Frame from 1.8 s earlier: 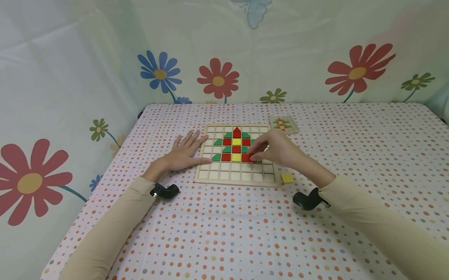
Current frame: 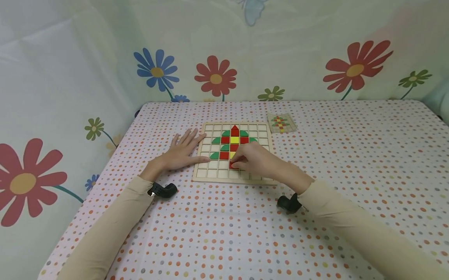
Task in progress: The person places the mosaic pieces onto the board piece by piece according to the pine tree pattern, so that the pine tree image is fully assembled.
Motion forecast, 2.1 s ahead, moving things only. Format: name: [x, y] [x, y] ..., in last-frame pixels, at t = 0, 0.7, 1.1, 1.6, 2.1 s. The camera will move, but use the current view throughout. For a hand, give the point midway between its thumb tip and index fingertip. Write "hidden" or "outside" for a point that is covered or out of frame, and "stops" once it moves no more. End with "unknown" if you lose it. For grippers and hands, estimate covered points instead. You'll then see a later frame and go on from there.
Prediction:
yellow square mosaic tile: hidden [285, 176] [286, 177] [280, 169] [238, 167]
right hand: [243, 166] [289, 178] [292, 180] [289, 171] [247, 166]

